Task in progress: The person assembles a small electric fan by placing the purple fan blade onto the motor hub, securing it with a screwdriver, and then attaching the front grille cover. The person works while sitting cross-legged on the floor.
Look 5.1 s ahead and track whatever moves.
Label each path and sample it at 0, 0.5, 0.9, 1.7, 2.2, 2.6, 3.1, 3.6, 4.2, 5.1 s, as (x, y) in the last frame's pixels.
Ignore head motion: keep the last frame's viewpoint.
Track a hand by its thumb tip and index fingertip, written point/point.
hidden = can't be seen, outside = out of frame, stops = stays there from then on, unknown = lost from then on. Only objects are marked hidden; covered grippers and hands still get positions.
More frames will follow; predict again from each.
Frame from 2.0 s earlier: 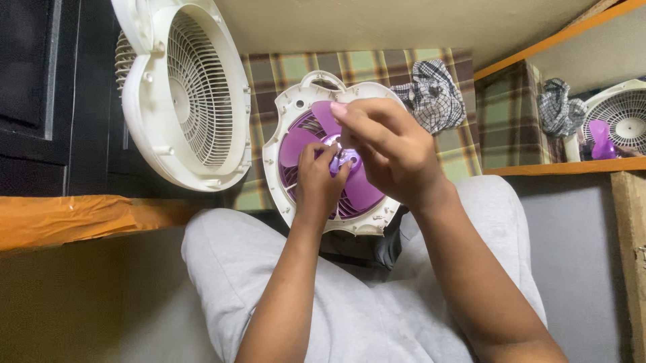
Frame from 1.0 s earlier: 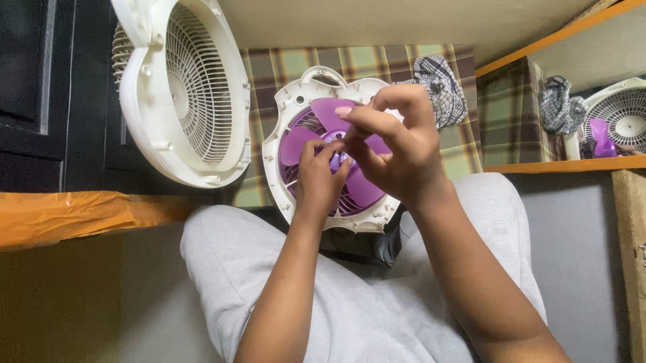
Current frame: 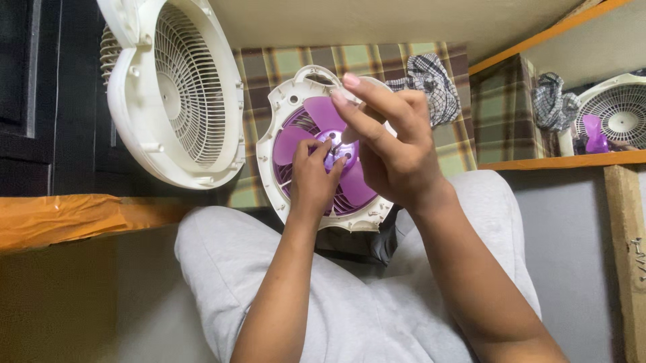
right hand: (357, 126)/(341, 97) (342, 133)/(335, 116) (357, 133)/(345, 118) (329, 149)/(338, 126) (327, 141)/(338, 122) (349, 146)/(330, 110) (353, 143)/(339, 118) (342, 148)/(341, 132) (339, 151)/(346, 120) (351, 152)/(336, 115)

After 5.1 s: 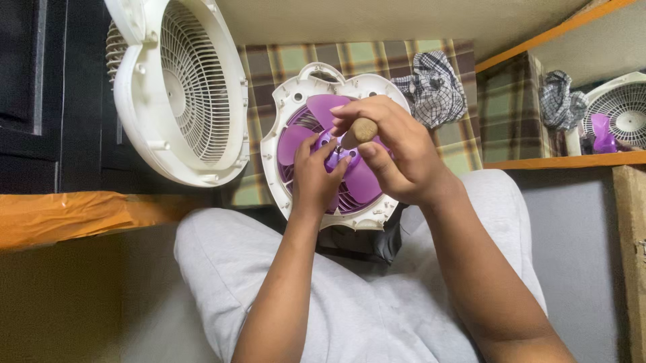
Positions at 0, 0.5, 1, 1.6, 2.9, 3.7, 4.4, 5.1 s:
wooden-handled screwdriver: (352, 138) (370, 138) (358, 140) (319, 156) hidden (428, 116) (398, 127) (377, 136)
left hand: (349, 159)/(335, 137) (349, 160)/(335, 138) (350, 158)/(336, 137) (346, 155)/(338, 139) (347, 160)/(335, 140) (346, 162)/(335, 142) (348, 164)/(334, 143) (339, 177)/(338, 142)
right hand: (359, 148)/(343, 110) (344, 142)/(368, 123) (352, 148)/(358, 123) (334, 150)/(337, 141) (260, 174)/(256, 170) (417, 120)/(441, 97) (390, 134)/(407, 110) (362, 140)/(408, 105)

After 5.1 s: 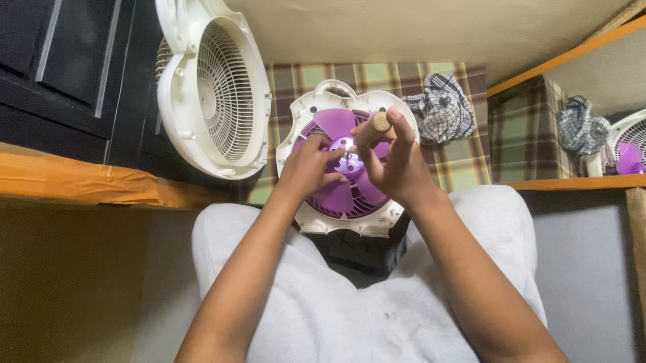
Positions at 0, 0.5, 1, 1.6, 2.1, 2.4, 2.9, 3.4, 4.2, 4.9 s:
wooden-handled screwdriver: (365, 138) (353, 118) (384, 111) (385, 136) (380, 133) (384, 130) (354, 127) (351, 125) (348, 126) (346, 124)
left hand: (342, 183)/(343, 151) (345, 184)/(351, 132) stops
right hand: (356, 143)/(387, 109) (339, 130)/(367, 90) (367, 113)/(382, 103) (370, 125)/(385, 120) (364, 140)/(372, 125) (370, 129)/(392, 107) (386, 118)/(381, 93) (381, 118)/(373, 94) (368, 115)/(355, 92) (357, 115)/(353, 90)

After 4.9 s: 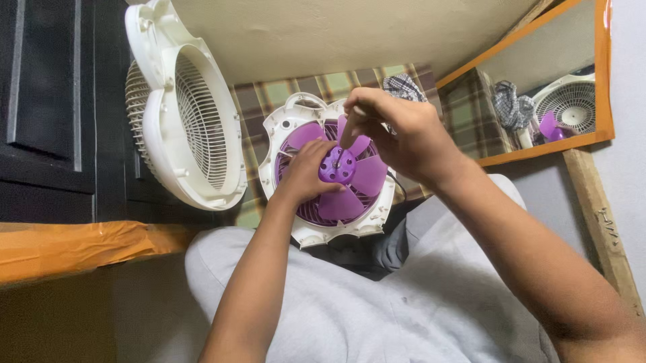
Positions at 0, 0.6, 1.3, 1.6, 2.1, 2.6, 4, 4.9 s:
wooden-handled screwdriver: (348, 135) (358, 132) (446, 147) (450, 139) (451, 134) (445, 135) (430, 137) (411, 142)
left hand: (343, 192)/(335, 143) (342, 190)/(332, 142) (344, 186)/(333, 142) (345, 186)/(332, 139) (347, 184)/(324, 133) (347, 182)/(320, 133) (342, 223)/(325, 207) (348, 230)/(322, 185)
right hand: (357, 125)/(352, 101) (364, 114)/(390, 99) (518, 141)/(509, 143) (517, 142)/(505, 141) (519, 137)/(502, 135) (513, 135)/(496, 134) (502, 134)/(485, 129) (475, 135)/(463, 137)

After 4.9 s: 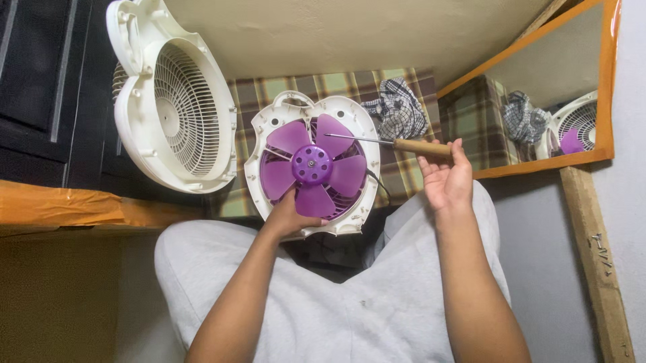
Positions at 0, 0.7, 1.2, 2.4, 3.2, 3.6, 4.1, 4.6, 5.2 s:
wooden-handled screwdriver: (398, 144) (405, 146) (406, 144) (381, 162) stops
white fan housing with motor: (312, 167) (311, 169) (314, 167) (307, 177) (303, 175) (299, 176) (293, 172) (279, 129) (279, 129)
black power cord: (380, 184) (380, 184) (380, 184) (368, 205) (356, 213) (357, 213) (362, 208) (367, 211) (360, 205)
left hand: (327, 225)/(308, 180) (322, 221)/(296, 177) (322, 220)/(299, 183) (324, 222)/(300, 191) (323, 222)/(301, 195) (324, 222)/(301, 195) (305, 211)/(280, 188) (235, 188)/(189, 188) (203, 168)/(189, 172)
right hand: (461, 141)/(450, 143) (462, 152)/(440, 155) (425, 166)/(424, 166) (372, 213)/(377, 208) (364, 226)/(363, 216) (371, 225)/(361, 215) (367, 218)/(364, 209) (374, 233)/(366, 226) (377, 221)/(368, 210)

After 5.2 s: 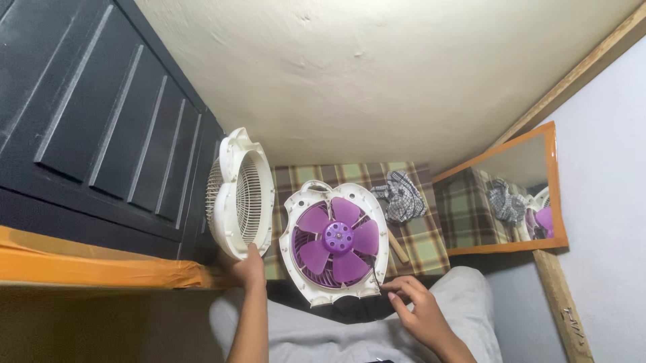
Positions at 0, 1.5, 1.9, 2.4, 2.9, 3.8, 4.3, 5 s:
white fan grille cover: (241, 200) (354, 232) (401, 227) (378, 244) (386, 255) (353, 240) (348, 239) (345, 237)
left hand: (252, 244)/(239, 246) (317, 284)/(321, 282) (352, 277)/(315, 249) (410, 279)/(391, 251) (343, 322)/(343, 278) (326, 274)/(289, 260) (322, 273)/(286, 260) (318, 268)/(289, 253)
right hand: (391, 297)/(384, 288) (396, 281)/(391, 268) (408, 299)/(415, 287) (395, 296)/(427, 276) (441, 284)/(418, 283) (397, 261)/(414, 251) (386, 260)/(397, 250) (382, 257)/(390, 250)

